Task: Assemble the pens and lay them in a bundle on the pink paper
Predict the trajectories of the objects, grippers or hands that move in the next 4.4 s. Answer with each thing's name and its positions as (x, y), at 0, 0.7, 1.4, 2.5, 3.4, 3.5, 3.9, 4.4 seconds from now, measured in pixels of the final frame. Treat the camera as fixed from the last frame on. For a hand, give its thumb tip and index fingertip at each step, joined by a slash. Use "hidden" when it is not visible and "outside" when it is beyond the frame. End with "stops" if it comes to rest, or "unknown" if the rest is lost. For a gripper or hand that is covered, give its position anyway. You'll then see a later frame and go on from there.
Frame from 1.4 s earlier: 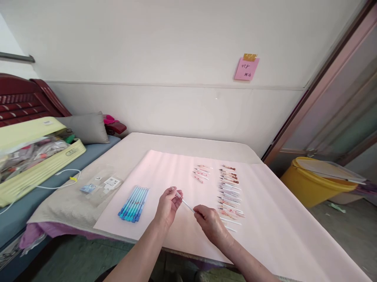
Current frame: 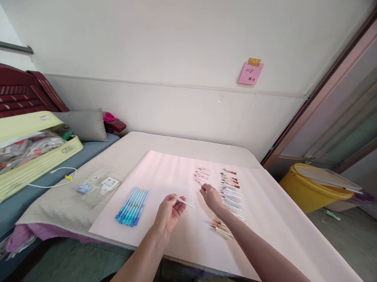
pink patterned pen barrel: (199, 183) (195, 198) (203, 215) (201, 215) (199, 215) stops
white pen refill: (186, 203) (176, 195) (190, 206) hidden hidden hidden hidden hidden
left hand: (177, 197)/(176, 196) (167, 192)/(165, 192) (183, 196)/(181, 197) (192, 200)/(190, 202) (188, 199)/(185, 195) (189, 200)/(184, 193) stops
right hand: (203, 191)/(202, 192) (198, 202)/(199, 204) (203, 217)/(204, 218) (202, 221)/(202, 224) (202, 223)/(199, 226) stops

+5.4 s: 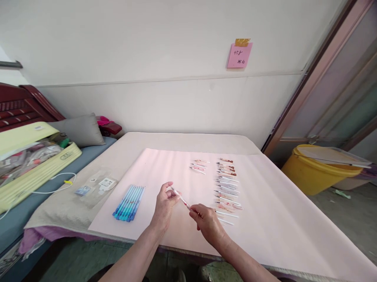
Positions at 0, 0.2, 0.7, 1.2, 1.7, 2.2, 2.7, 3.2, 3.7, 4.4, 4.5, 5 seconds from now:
pink patterned pen barrel: (183, 201) (182, 200) (183, 200) (181, 202) (147, 195) (145, 194) (144, 193) (140, 205) stops
white pen refill: hidden hidden hidden hidden hidden hidden (198, 171) (198, 171) (193, 170) (186, 194) (183, 197) (190, 191)
left hand: (180, 194)/(174, 184) (180, 194)/(175, 184) (181, 194)/(180, 188) (174, 190)/(174, 183) (150, 192)/(150, 190) (144, 194)/(143, 195) (147, 190)/(146, 193) (182, 206)/(183, 207) (180, 203)/(183, 203) (176, 198)/(177, 199) (173, 198)/(174, 199) (174, 205)/(174, 205)
right hand: (192, 211)/(191, 219) (191, 212)/(191, 221) (189, 210)/(190, 220) (195, 220)/(188, 212) (196, 217)/(189, 214) (200, 214)/(194, 213) (200, 215)/(194, 215) (198, 207)/(194, 207) (198, 172)/(199, 174) (191, 196)/(190, 195) (189, 200)/(189, 199) (196, 198)/(193, 194)

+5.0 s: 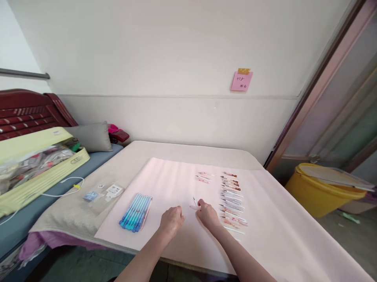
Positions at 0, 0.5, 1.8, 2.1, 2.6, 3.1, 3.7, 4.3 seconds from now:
white pen refill: (196, 203) (212, 188) (195, 195) (190, 197) (193, 196) (192, 196) (192, 195) (194, 193)
left hand: (181, 216)/(180, 216) (185, 218)/(186, 216) (182, 192)/(181, 191) (178, 189)/(176, 188) (177, 189)/(175, 188) (178, 189)/(176, 187) (183, 187)/(182, 187) (193, 190)/(193, 192)
right hand: (202, 211)/(198, 206) (217, 196)/(212, 192) (202, 198)/(198, 198) (198, 200)/(195, 200) (201, 200)/(198, 199) (201, 200)/(198, 199) (200, 199)/(196, 199) (198, 196)/(200, 198)

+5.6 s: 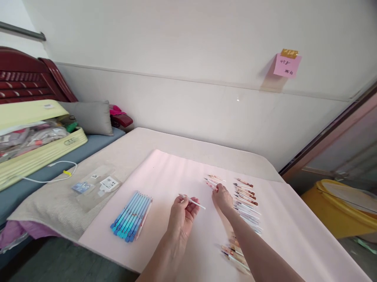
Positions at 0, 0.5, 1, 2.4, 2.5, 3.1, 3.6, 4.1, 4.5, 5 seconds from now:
pink patterned pen barrel: (211, 186) (207, 205) (205, 210) (208, 212) (206, 211) (203, 210) (205, 211) (204, 211) (203, 210) (200, 209)
white pen refill: (195, 203) (183, 193) (188, 196) hidden hidden hidden hidden hidden hidden hidden
small pen tip: (181, 196) (171, 188) (177, 189) (191, 192) (189, 192) (187, 190) hidden hidden hidden hidden
left hand: (188, 197)/(186, 197) (178, 190)/(176, 189) (185, 191)/(182, 191) (199, 196)/(196, 197) (196, 195)/(194, 200) (194, 194)/(190, 188) (195, 193)/(188, 188) (196, 195)/(187, 187) (196, 195)/(189, 187) (193, 193)/(186, 186)
right hand: (216, 190)/(215, 189) (213, 210)/(212, 213) (212, 217)/(209, 218) (212, 220)/(210, 227) (211, 221)/(209, 228) (209, 221)/(206, 226) (209, 221)/(207, 226) (208, 221)/(207, 228) (209, 220)/(203, 226) (208, 234)/(201, 224)

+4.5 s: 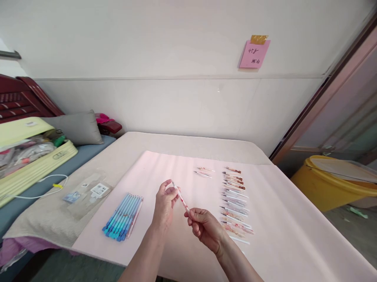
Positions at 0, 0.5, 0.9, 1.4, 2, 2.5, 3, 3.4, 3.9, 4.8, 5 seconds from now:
pink patterned pen barrel: (183, 201) (178, 200) (178, 199) (183, 206) (143, 214) (137, 221) stops
pink patterned pen barrel: (204, 172) (204, 172) (204, 172) (204, 172) (204, 172) (204, 172) (204, 172) (202, 172) (196, 185) (192, 206) (192, 206)
white pen refill: (203, 175) (203, 175) (203, 175) (203, 175) (203, 175) (203, 175) (203, 175) (200, 174) (194, 186) (184, 210) (183, 209)
left hand: (177, 188)/(172, 181) (174, 187)/(169, 181) (174, 186)/(169, 181) (180, 191)/(174, 182) (188, 211)/(194, 207) (188, 216)/(195, 210) (191, 205)/(195, 204) (193, 206)/(197, 206) (186, 197)/(189, 197) (173, 197)/(173, 195) (174, 196)/(174, 193)
right hand: (189, 209)/(186, 215) (187, 221)/(181, 214) (188, 220)/(181, 216) (184, 217)/(184, 213) (140, 225)/(141, 217) (138, 228)/(138, 222) (190, 197)/(188, 195) (206, 176)/(205, 174) (199, 188)/(199, 188) (193, 220)/(191, 218) (195, 221)/(191, 219)

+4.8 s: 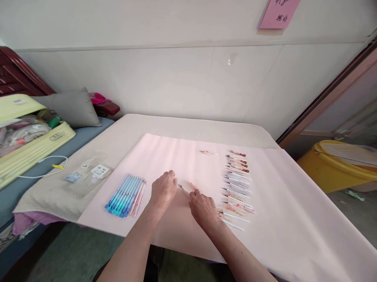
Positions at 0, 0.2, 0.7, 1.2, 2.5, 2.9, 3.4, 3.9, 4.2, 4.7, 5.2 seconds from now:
white pen refill: (185, 190) (184, 189) (186, 189) (192, 184) (189, 192) (186, 183) (187, 181) (190, 181) (189, 182) (191, 183) (187, 183)
left hand: (173, 178)/(173, 177) (175, 177)/(175, 175) (180, 196)/(180, 202) (183, 197)/(182, 195) (174, 174)/(172, 174) (171, 173)/(169, 173) (178, 173)/(177, 173) (184, 175)/(185, 177) (183, 174)/(183, 177) (186, 177)/(188, 179) (180, 177)/(179, 178)
right hand: (194, 200)/(192, 198) (196, 200)/(192, 199) (197, 203)/(192, 201) (201, 199)/(198, 194) (203, 194)/(201, 196) (201, 192)/(199, 191) (201, 191)/(197, 191) (198, 187)/(197, 188) (197, 186)/(196, 189) (197, 187)/(197, 190) (201, 182)/(198, 188)

